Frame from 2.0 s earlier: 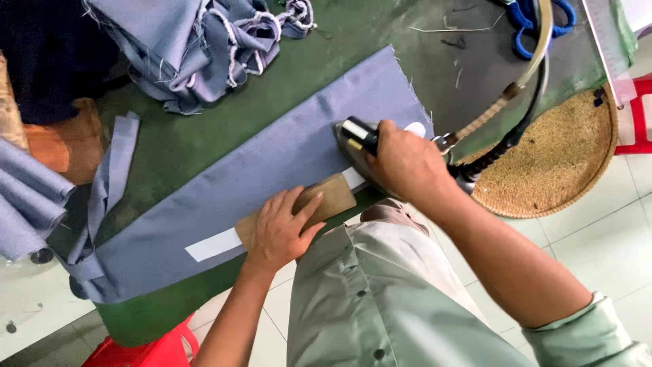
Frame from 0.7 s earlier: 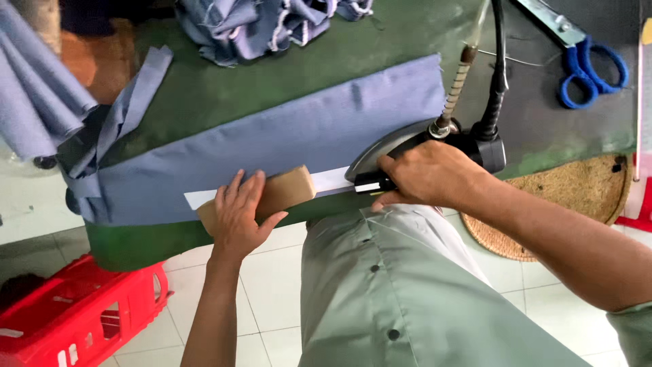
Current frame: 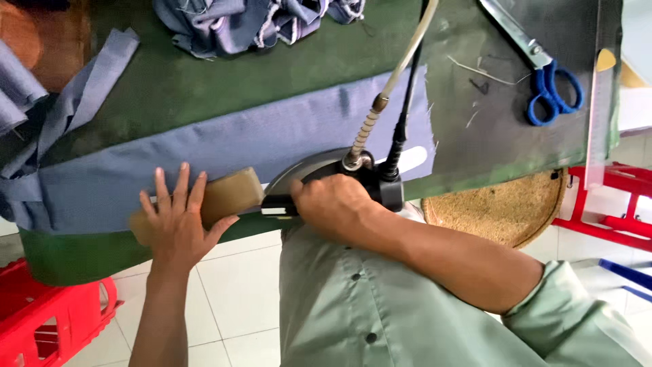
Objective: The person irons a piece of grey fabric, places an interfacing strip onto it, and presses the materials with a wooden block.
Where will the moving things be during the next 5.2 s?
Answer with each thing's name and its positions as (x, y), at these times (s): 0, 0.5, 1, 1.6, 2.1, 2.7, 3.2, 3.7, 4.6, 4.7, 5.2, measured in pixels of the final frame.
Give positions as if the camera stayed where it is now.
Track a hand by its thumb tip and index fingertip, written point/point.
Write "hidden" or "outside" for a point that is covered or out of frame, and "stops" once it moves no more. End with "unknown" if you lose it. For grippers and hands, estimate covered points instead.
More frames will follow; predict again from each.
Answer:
black steam iron: (334, 183) (416, 162) (462, 144) (492, 139) (391, 176) (403, 119) (371, 173) (345, 180) (348, 180) (347, 179) (418, 156)
wooden block: (198, 205) (287, 200) (371, 180) (358, 182) (234, 206) (227, 210) (225, 210) (225, 208) (232, 204) (232, 203) (283, 205)
left hand: (239, 220)/(204, 173) (323, 209)/(292, 162) (398, 194)/(377, 146) (389, 188)/(364, 144) (267, 186)/(217, 167) (266, 186)/(214, 170) (264, 187)/(215, 169) (260, 185)/(214, 166) (265, 187)/(215, 166) (266, 187)/(215, 165) (315, 214)/(291, 172)
right hand: (307, 203)/(309, 197) (396, 180)/(395, 169) (444, 145)/(460, 124) (469, 126)/(488, 126) (354, 213)/(369, 184) (359, 103)/(394, 90) (345, 213)/(355, 179) (316, 211)/(324, 189) (316, 213)/(325, 194) (316, 213)/(326, 194) (383, 172)/(400, 156)

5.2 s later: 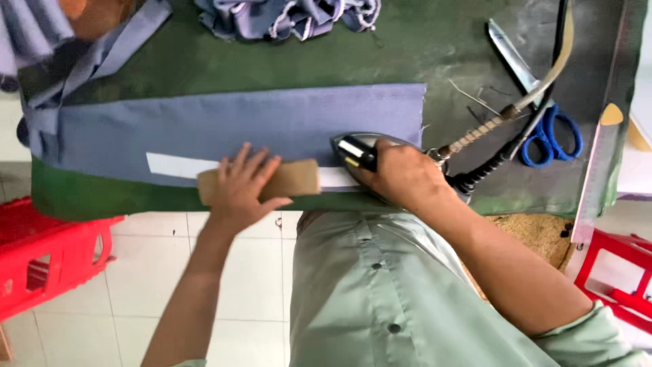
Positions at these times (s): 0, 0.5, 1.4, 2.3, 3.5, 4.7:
black steam iron: (395, 165) (475, 152) (554, 67) (411, 92) stops
wooden block: (259, 181) (348, 177) (386, 175) (154, 166) (194, 44) (194, 44)
long grey-blue fabric piece: (234, 133) (234, 133) (234, 133) (268, 135) (234, 135) (283, 143)
left hand: (293, 201)/(279, 158) (375, 202)/(371, 156) (410, 198)/(407, 154) (189, 178)/(162, 139) (343, 160)/(348, 145) (115, 165)/(120, 165)
right hand: (359, 172)/(381, 163) (432, 146)/(451, 136) (505, 83)/(523, 89) (409, 162)/(425, 160) (391, 210)/(374, 194) (364, 192)/(369, 176)

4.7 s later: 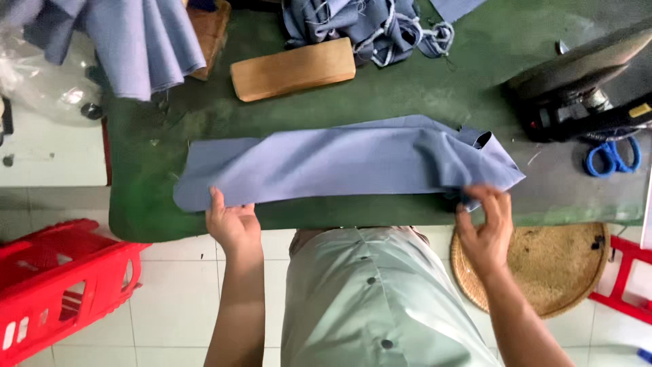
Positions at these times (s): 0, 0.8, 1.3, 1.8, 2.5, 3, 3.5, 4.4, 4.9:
long grey-blue fabric piece: (346, 163) (340, 191) (355, 52) (386, 166) (370, 181) (366, 182) (388, 160) (378, 162) (391, 158)
left hand: (215, 186)/(213, 187) (198, 218)/(199, 217) (150, 69)/(141, 52) (229, 184)/(225, 207) (224, 212)/(228, 224) (250, 167)/(251, 148) (268, 123)/(266, 113) (270, 204)/(247, 202) (241, 133)/(231, 135)
right hand: (455, 205)/(463, 190) (497, 182)/(486, 182) unknown

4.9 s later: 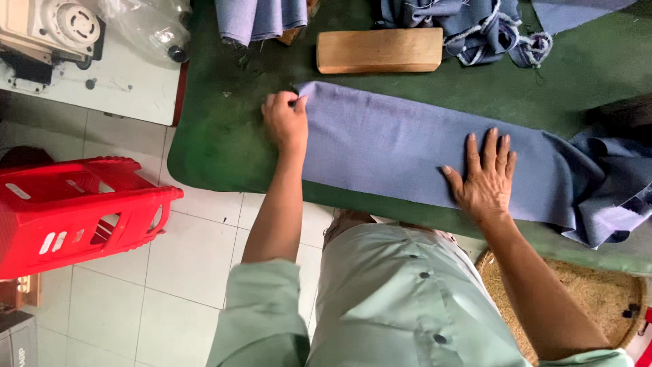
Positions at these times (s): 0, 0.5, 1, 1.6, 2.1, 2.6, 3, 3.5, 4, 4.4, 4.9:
black steam iron: (627, 114) (627, 114) (627, 114) (627, 114) (627, 114) (627, 114) (627, 114) (627, 114) (627, 114) (627, 114) outside
long grey-blue fabric piece: (448, 158) (438, 162) (438, 164) (446, 155) (447, 151) (442, 149) (446, 146) (439, 145) (440, 145) (442, 148) (451, 148)
left hand: (305, 101)/(296, 101) (302, 160)/(294, 165) (296, 130)/(279, 124) (370, 151)/(355, 118) (360, 175)/(340, 144) (355, 148)/(347, 135) (356, 117)/(350, 96) (365, 158)/(349, 123) (363, 160)/(349, 124) (370, 157)/(353, 123) (491, 183)/(499, 155)
right hand: (443, 169)/(471, 138) (442, 169)/(470, 136) (441, 168)/(469, 137) (464, 161)/(500, 129) (446, 184)/(478, 148) (506, 165)/(521, 153) (501, 165)/(535, 142) (522, 176)/(540, 150) (500, 205)/(522, 175) outside outside

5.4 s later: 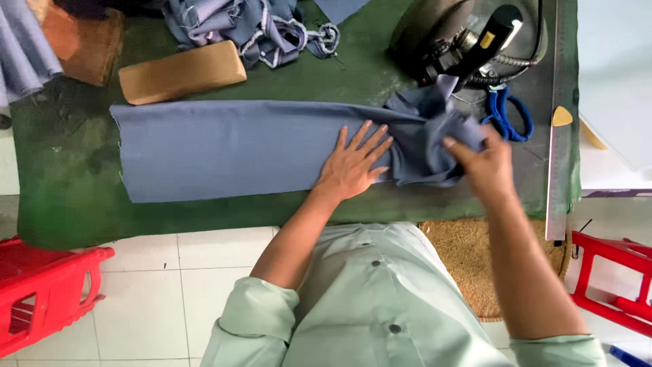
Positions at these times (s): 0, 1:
long grey-blue fabric piece: (290, 146) (325, 138)
left hand: (385, 169)/(391, 139) (337, 121)/(336, 103)
right hand: (442, 146)/(457, 133) (412, 129)/(419, 107)

